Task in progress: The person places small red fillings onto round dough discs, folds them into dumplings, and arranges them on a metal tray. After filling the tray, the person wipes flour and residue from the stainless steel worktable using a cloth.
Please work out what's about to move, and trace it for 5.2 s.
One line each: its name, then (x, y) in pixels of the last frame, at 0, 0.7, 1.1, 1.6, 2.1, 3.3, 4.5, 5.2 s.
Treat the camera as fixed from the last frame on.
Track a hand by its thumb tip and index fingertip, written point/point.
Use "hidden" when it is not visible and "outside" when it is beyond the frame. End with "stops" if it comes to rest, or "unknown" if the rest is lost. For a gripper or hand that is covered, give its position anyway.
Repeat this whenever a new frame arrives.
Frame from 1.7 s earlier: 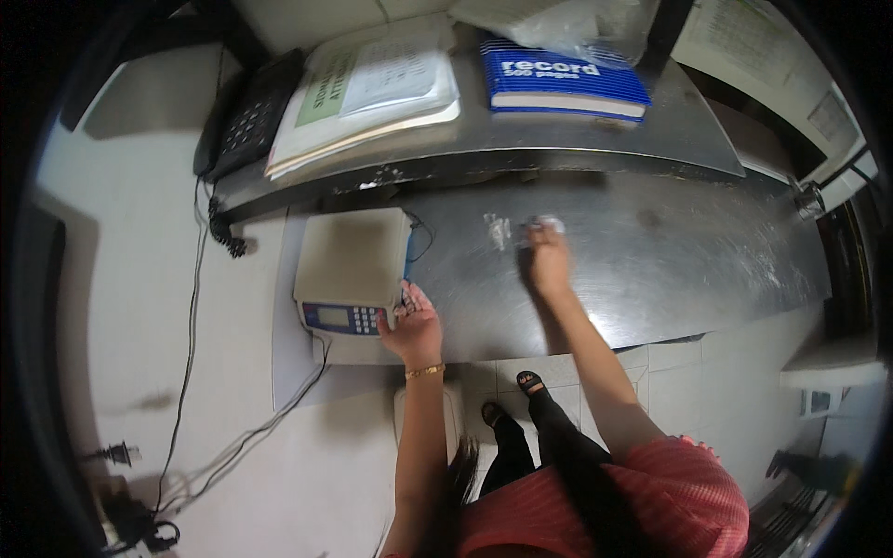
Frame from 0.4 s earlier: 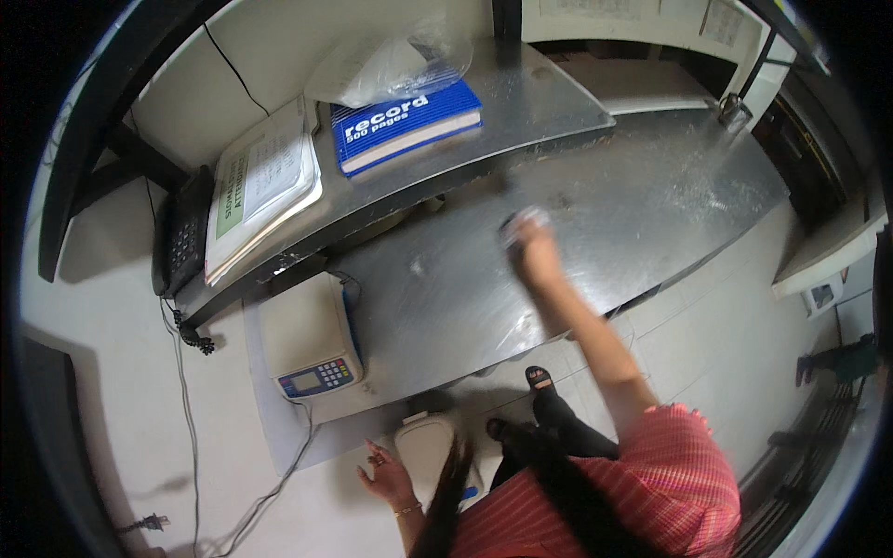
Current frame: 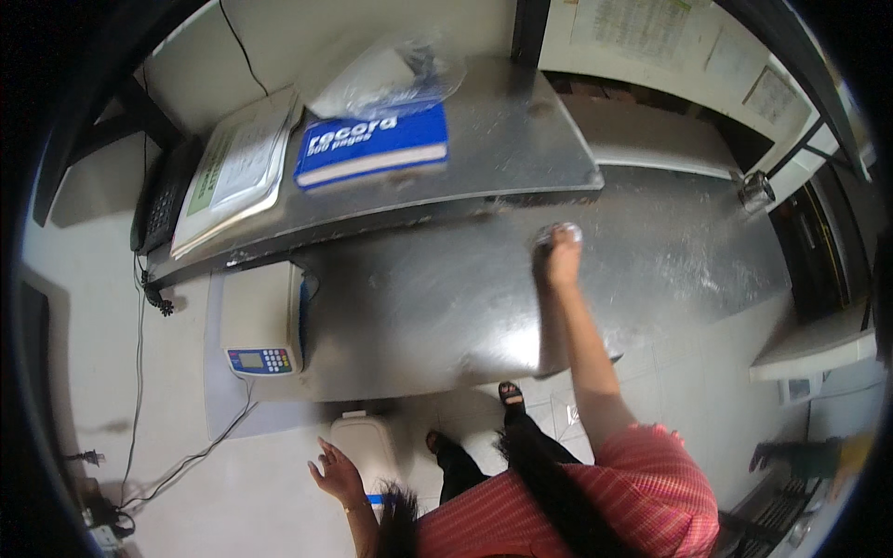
crumpled white cloth: (561, 233) (618, 218) (643, 211) (620, 240) (702, 274) (719, 200) (648, 207) (631, 194)
left hand: (308, 461)/(320, 457) (384, 519)/(389, 506) (405, 535)/(412, 528) (428, 530)/(441, 523) (517, 461)/(501, 445) (641, 480)/(624, 481) (691, 302)/(681, 308) (690, 305)/(682, 309)
right hand: (552, 235)/(548, 229) (443, 207)/(440, 191) (629, 213)/(630, 206) (616, 253)/(610, 234) (694, 287)/(695, 273) (719, 207)/(716, 194) (656, 216)/(647, 206) (631, 204)/(619, 195)

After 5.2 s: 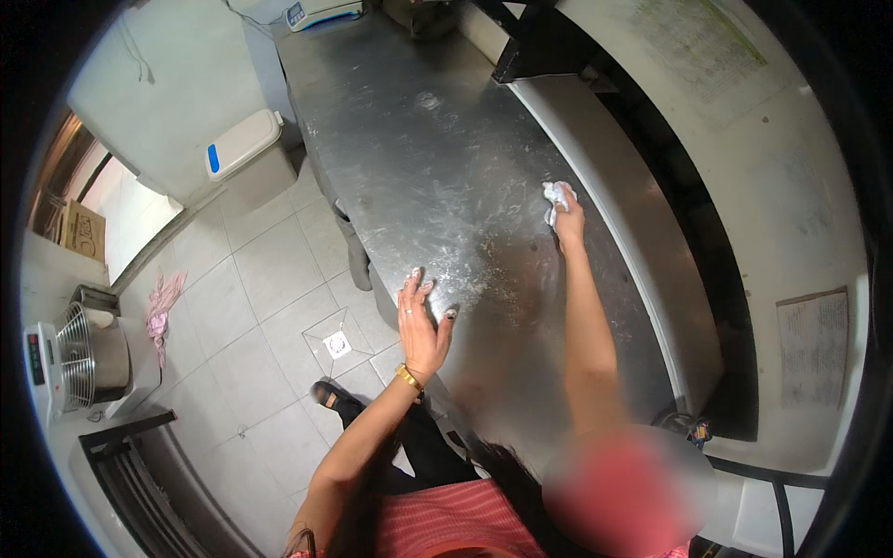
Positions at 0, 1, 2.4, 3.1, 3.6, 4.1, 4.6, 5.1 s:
crumpled white cloth: (557, 199) (472, 262) (497, 195) (534, 252) (421, 259) (474, 213) (393, 280) (494, 256)
left hand: (447, 310)/(429, 283) (426, 298)/(408, 275) (430, 297)/(411, 274) (389, 277)/(374, 254) (374, 280)/(380, 253) (375, 282)/(382, 255) (379, 291)/(386, 267) (376, 298)/(386, 270)
right hand: (545, 203)/(545, 183) (469, 285)/(481, 253) (494, 199)/(488, 180) (533, 252)/(534, 229) (432, 269)/(435, 242) (487, 233)/(470, 209) (400, 300)/(386, 284) (495, 261)/(487, 238)

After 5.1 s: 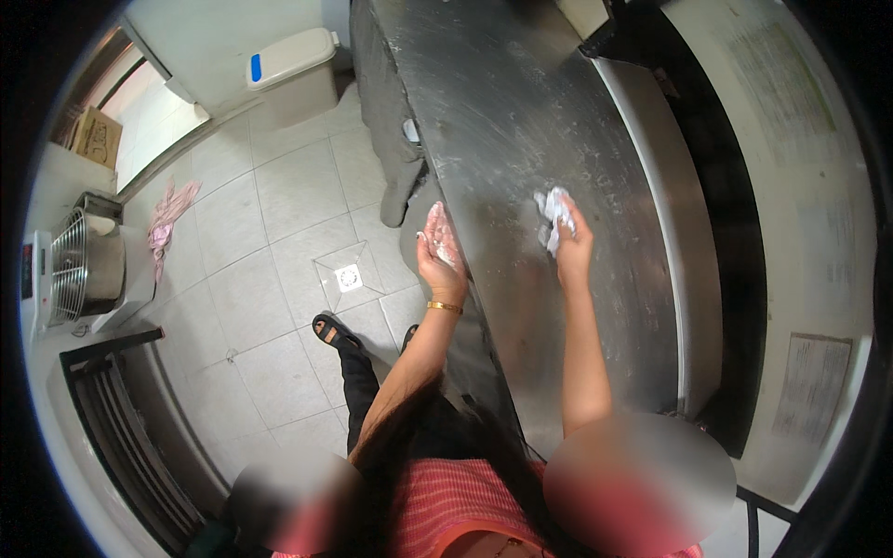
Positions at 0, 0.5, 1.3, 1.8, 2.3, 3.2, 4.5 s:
crumpled white cloth: (554, 216) (434, 188) (97, 252) (56, 352) (73, 384) (72, 393) (56, 365)
left hand: (420, 233)/(436, 206) (359, 249)/(372, 222) (148, 431)/(137, 419) (150, 475)/(143, 471) (160, 496)/(156, 490) (160, 495)/(156, 488) (160, 497)/(157, 498)
right hand: (553, 222)/(550, 196) (453, 188)/(436, 172) (97, 242)/(90, 240) (54, 346)/(49, 348) (80, 386)/(75, 393) (77, 393)/(73, 398) (57, 369)/(55, 371)

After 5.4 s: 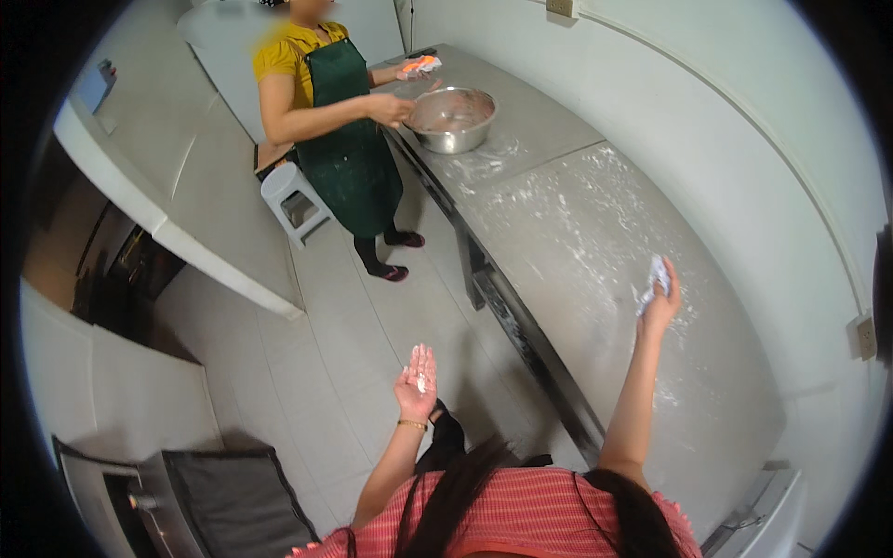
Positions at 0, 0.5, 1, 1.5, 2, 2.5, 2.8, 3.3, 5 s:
crumpled white cloth: (656, 280) (472, 192) (601, 276) (494, 229) (526, 237) (623, 291) (524, 215) (542, 204) (620, 236)
left hand: (406, 365)/(416, 346) (343, 295)/(353, 279) (407, 232)/(423, 225) (402, 209)/(419, 202) (407, 186)/(422, 178) (393, 167)/(407, 159) (393, 157)/(408, 150) (398, 160)/(412, 152) (408, 154)/(420, 144)
right hand: (654, 282)/(663, 260) (463, 202)/(463, 190) (585, 279)/(597, 264) (475, 235)/(486, 221) (504, 246)/(510, 228) (605, 289)/(622, 280) (515, 227)/(523, 205) (529, 218)/(541, 195) (604, 225)/(613, 223)

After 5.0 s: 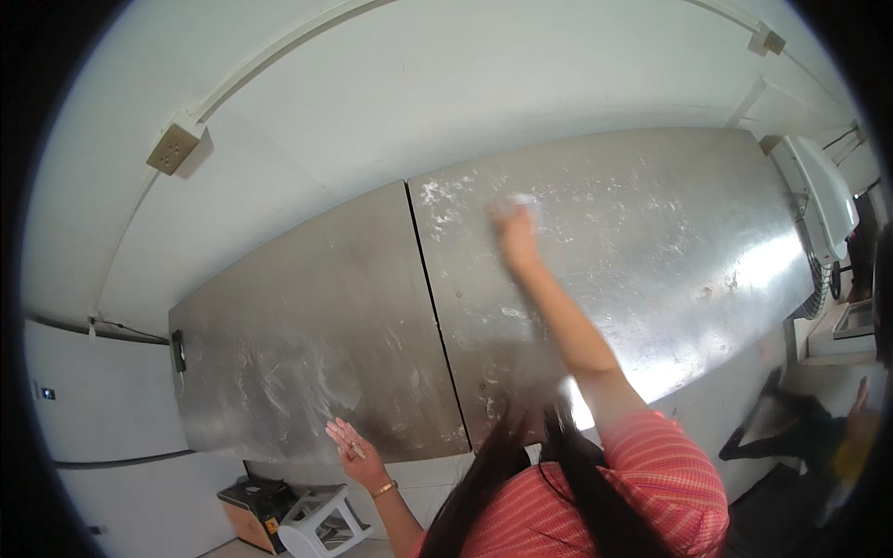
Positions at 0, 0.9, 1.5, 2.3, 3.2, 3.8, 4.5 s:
crumpled white cloth: (516, 212) (420, 203) (645, 209) (566, 345) (688, 320) (736, 304) (749, 252)
left hand: (343, 447)/(326, 426) (330, 454)/(311, 431) (351, 428)/(337, 402) (399, 483)/(388, 460) (523, 483)/(511, 461) (535, 507)/(519, 489) (598, 503)/(583, 492)
right hand: (498, 226)/(495, 213) (409, 216)/(410, 199) (619, 211)/(625, 197) (558, 354)/(547, 342) (678, 332)/(681, 307) (734, 320)/(732, 305) (751, 261)/(746, 246)

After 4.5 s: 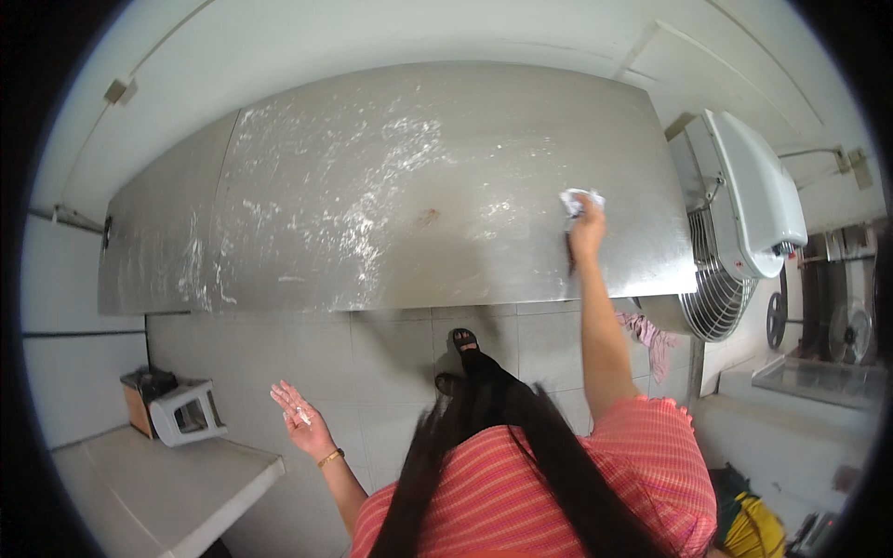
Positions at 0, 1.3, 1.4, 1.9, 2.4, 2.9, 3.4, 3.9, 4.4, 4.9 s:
crumpled white cloth: (580, 202) (628, 149) (632, 154) (446, 164) (556, 88) (564, 86) (406, 83) (474, 87) (334, 166) (466, 101)
left hand: (286, 412)/(272, 390) (316, 401)/(297, 378) (318, 400)/(300, 378) (320, 387)/(302, 365) (330, 416)/(310, 396) (318, 398)/(297, 380) (331, 433)/(308, 418) (326, 428)/(305, 412) (345, 452)/(322, 439) (352, 443)/(332, 429)
right hand: (583, 213)/(576, 193) (623, 149)/(622, 134) (626, 149)/(625, 133) (470, 158)/(452, 148) (555, 98)/(548, 87) (563, 85)/(559, 74) (402, 97)/(397, 85) (465, 84)/(459, 75) (344, 176)/(326, 171) (464, 108)/(448, 97)

